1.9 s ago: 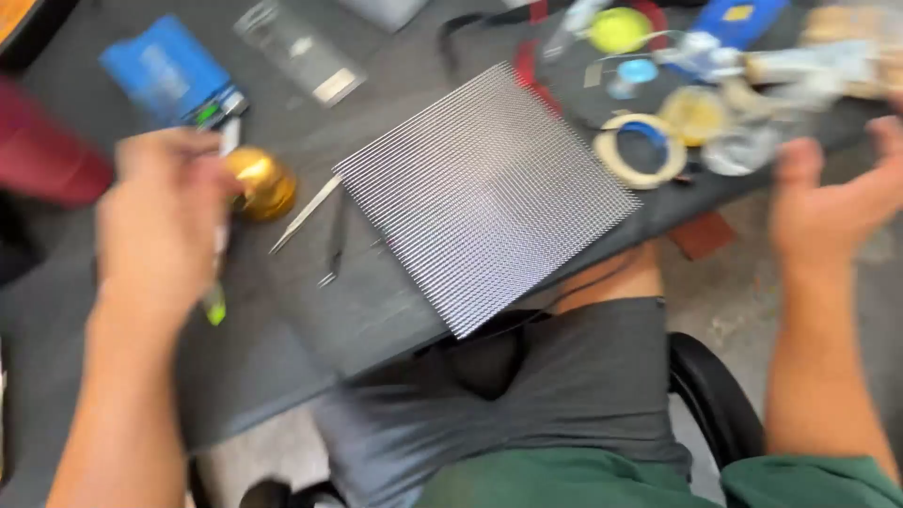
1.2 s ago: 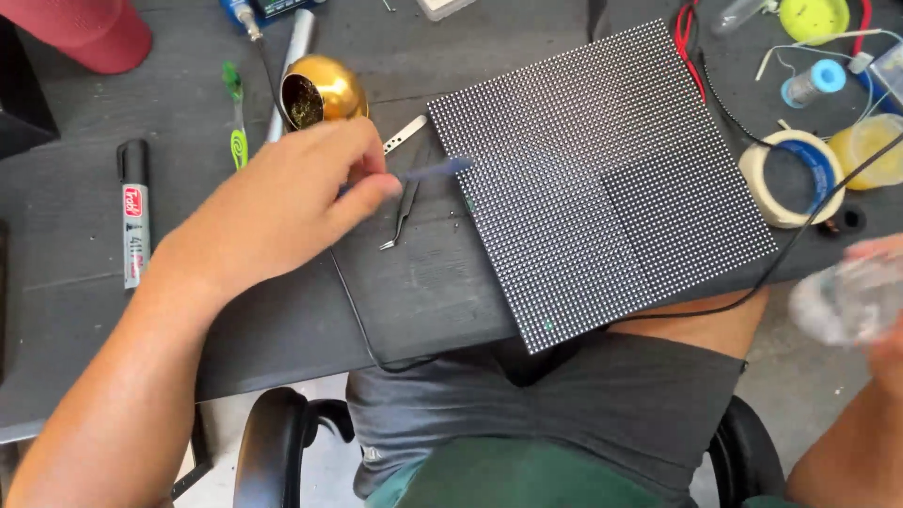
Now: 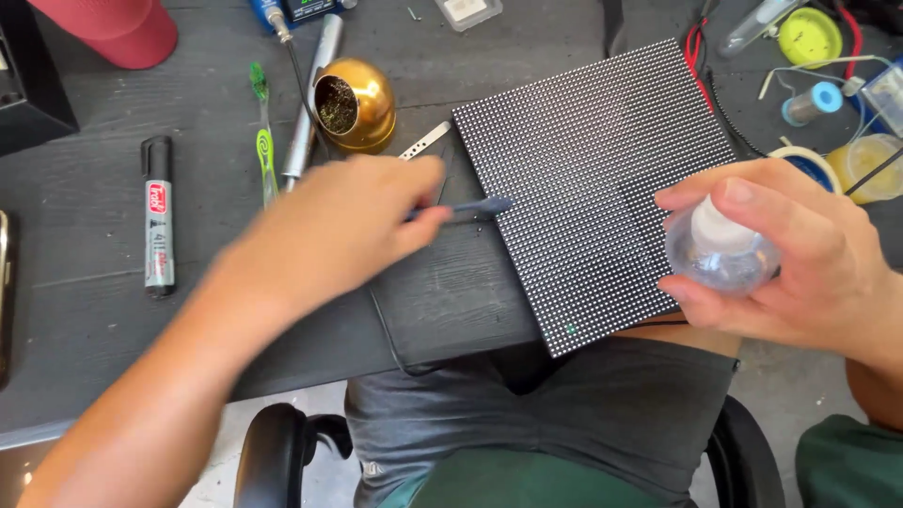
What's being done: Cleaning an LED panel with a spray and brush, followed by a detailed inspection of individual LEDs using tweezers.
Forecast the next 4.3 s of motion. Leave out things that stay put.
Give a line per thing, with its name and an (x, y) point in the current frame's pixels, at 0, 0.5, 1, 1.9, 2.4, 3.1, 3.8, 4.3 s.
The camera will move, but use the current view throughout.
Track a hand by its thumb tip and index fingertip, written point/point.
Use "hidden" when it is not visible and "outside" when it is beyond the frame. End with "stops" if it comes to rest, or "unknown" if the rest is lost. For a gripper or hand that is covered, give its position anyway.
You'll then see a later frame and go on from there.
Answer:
blue toothbrush: (416, 216) (400, 217) (414, 210) (415, 178) (418, 188) (419, 188) (427, 186) (411, 181)
clear spray bottle: (722, 243) (699, 221) (680, 214) (602, 181) (607, 199) (596, 195) (585, 185) (584, 207)
left hand: (439, 218)/(405, 210) (425, 219)/(386, 222) (429, 215)/(394, 213) (428, 183)/(400, 175) (431, 190)/(398, 180) (425, 191)/(395, 188) (424, 191)/(396, 190) (419, 185)/(381, 176)
right hand: (666, 286)/(723, 199) (642, 250)/(682, 164) (636, 247)/(651, 160) (595, 216)/(533, 153) (596, 220)/(538, 173) (595, 190)/(546, 216) (594, 216)/(538, 212) (569, 239)/(528, 180)

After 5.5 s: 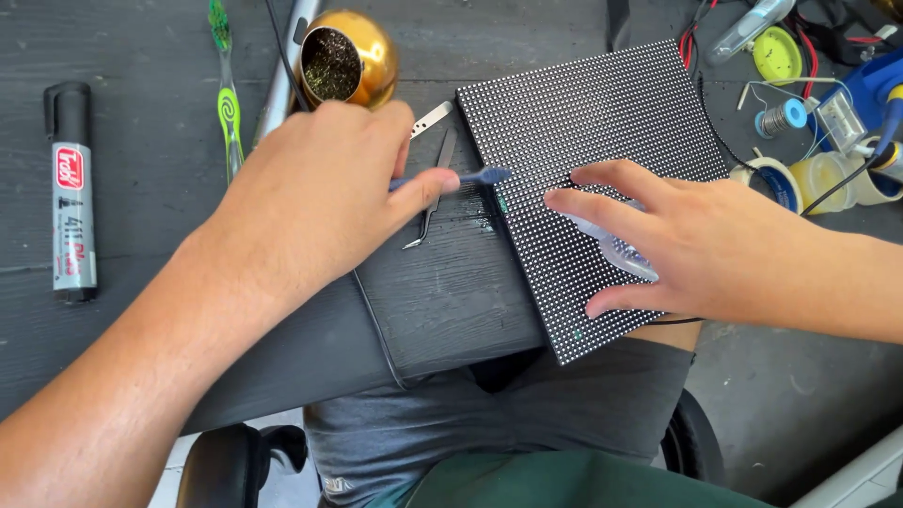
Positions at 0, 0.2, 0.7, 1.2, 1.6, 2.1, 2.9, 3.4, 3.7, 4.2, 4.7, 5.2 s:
blue toothbrush: (402, 183) (410, 212) (409, 209) (407, 210) (406, 191) (409, 183) (391, 198) (403, 182) (408, 186) (410, 193) (419, 187) (451, 224)
clear spray bottle: (618, 244) (620, 242) (617, 242) (618, 244) (619, 241) (612, 242) (582, 229) (627, 230) stops
left hand: (454, 186)/(382, 184) (465, 212)/(392, 206) (465, 214)/(397, 204) (468, 221)/(401, 209) (471, 221)/(398, 199) (469, 192)/(394, 189) (446, 204)/(380, 200) (458, 213)/(394, 204) (459, 214)/(396, 207) (463, 223)/(400, 213) (468, 209)/(404, 195) (491, 237)/(436, 209)
right hand: (591, 315)/(558, 197) (593, 316)/(559, 195) (594, 316)/(559, 195) (595, 319)/(561, 195) (594, 318)/(561, 197) (584, 284)/(546, 194) (559, 265)/(532, 189) (601, 310)/(578, 185) stops

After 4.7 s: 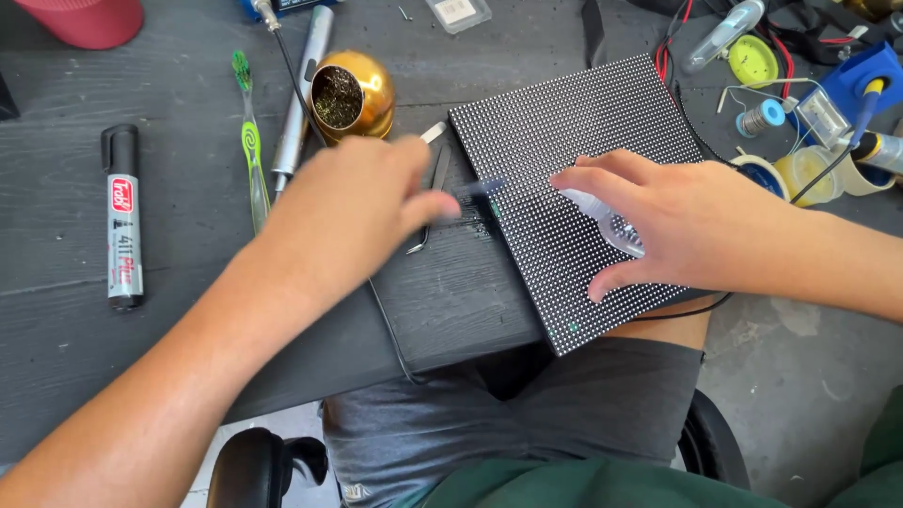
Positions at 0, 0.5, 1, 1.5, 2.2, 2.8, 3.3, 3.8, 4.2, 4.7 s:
blue toothbrush: (416, 195) (446, 226) (417, 200) (421, 213) (408, 150) (429, 128) (421, 109) (380, 128) stops
clear spray bottle: (610, 223) (611, 224) (609, 223) (609, 224) (648, 231) outside (871, 196) outside hidden hidden
silver straight tweezers: (429, 135) (429, 135) (429, 135) (429, 135) (429, 135) (429, 135) (429, 135) (421, 115) (487, 152) (460, 169)
square black LED panel: (600, 193) (600, 193) (600, 193) (600, 193) (600, 193) (600, 193) (600, 193) (600, 193) (613, 177) (590, 171)
left hand: (460, 212)/(403, 203) (482, 235)/(433, 213) (459, 215)/(403, 208) (461, 224)/(404, 212) (431, 159)/(391, 149) (429, 160)/(425, 136) (435, 149)/(435, 131) (437, 125)/(425, 121) (542, 190)/(534, 165) (480, 179)/(475, 166)
right hand: (592, 300)/(564, 183) (593, 300)/(563, 183) (593, 300)/(565, 183) (592, 300)/(566, 184) (619, 298)/(604, 176) outside outside (783, 400)/(815, 317) (613, 386)/(592, 266) (548, 329)/(514, 245)

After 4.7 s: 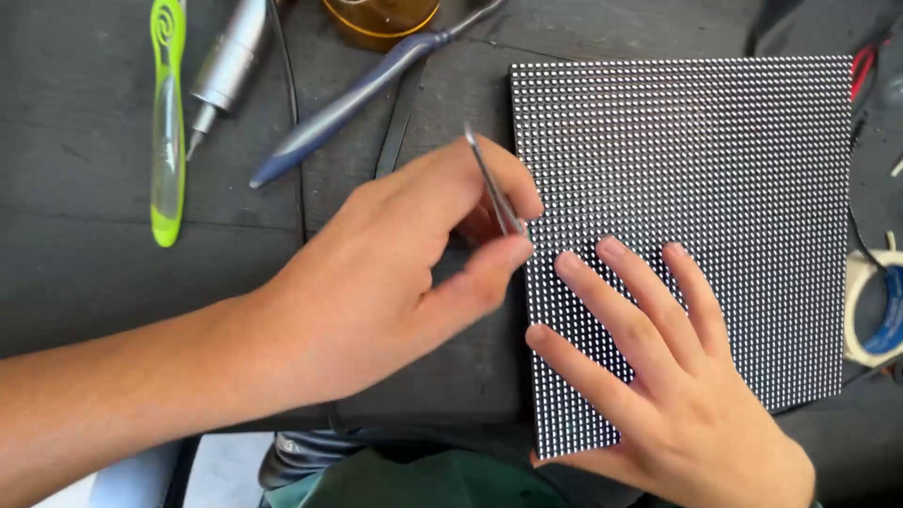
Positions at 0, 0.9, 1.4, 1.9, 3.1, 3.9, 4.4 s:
silver straight tweezers: (494, 190) (466, 309) (468, 339) (465, 337) (463, 316) stops
square black LED panel: (691, 243) (662, 185) stops
left hand: (517, 247)/(518, 222) (486, 262)/(497, 250) (520, 263)/(505, 270) (529, 253)/(509, 270) (507, 251)/(506, 256) stops
right hand: (538, 472)/(535, 331) (568, 383)/(524, 299) (566, 339)/(530, 296) (566, 322)/(530, 297) (578, 329)/(535, 298) stops

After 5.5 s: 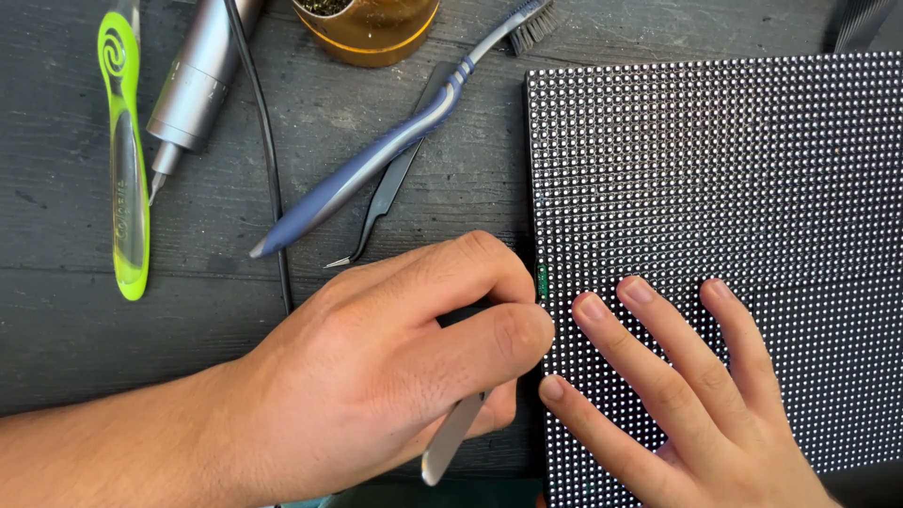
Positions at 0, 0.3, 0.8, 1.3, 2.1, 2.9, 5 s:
silver straight tweezers: (467, 412) (469, 410) (470, 411) (472, 380) (481, 348) (474, 350) (419, 237)
left hand: (525, 341)/(509, 360) (518, 338)/(511, 353) (507, 342)/(513, 359) (510, 329)/(520, 342) (527, 327)/(524, 334) (516, 326)/(512, 332) (443, 318)/(451, 307)
right hand: (597, 406)/(550, 379) (600, 420)/(549, 379) (598, 432)/(551, 379) (607, 420)/(550, 377) (603, 422)/(551, 377) (596, 455)/(544, 376) unknown

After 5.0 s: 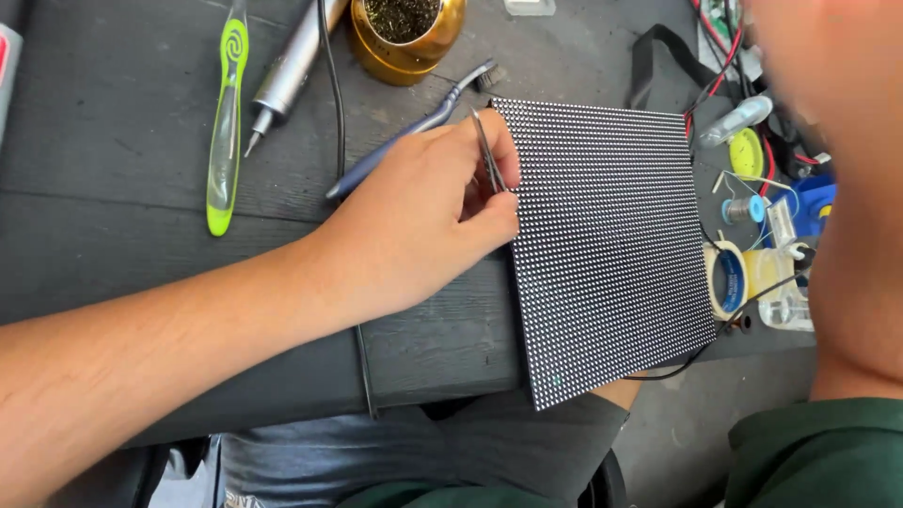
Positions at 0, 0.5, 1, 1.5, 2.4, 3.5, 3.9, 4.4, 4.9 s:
silver straight tweezers: (488, 155) (493, 168) (488, 178) (501, 192) stops
left hand: (499, 203)/(505, 195) (494, 203)/(497, 195) (487, 195)/(475, 205) (487, 210)/(514, 198) (491, 213)/(512, 203) (494, 211)/(502, 200) stops

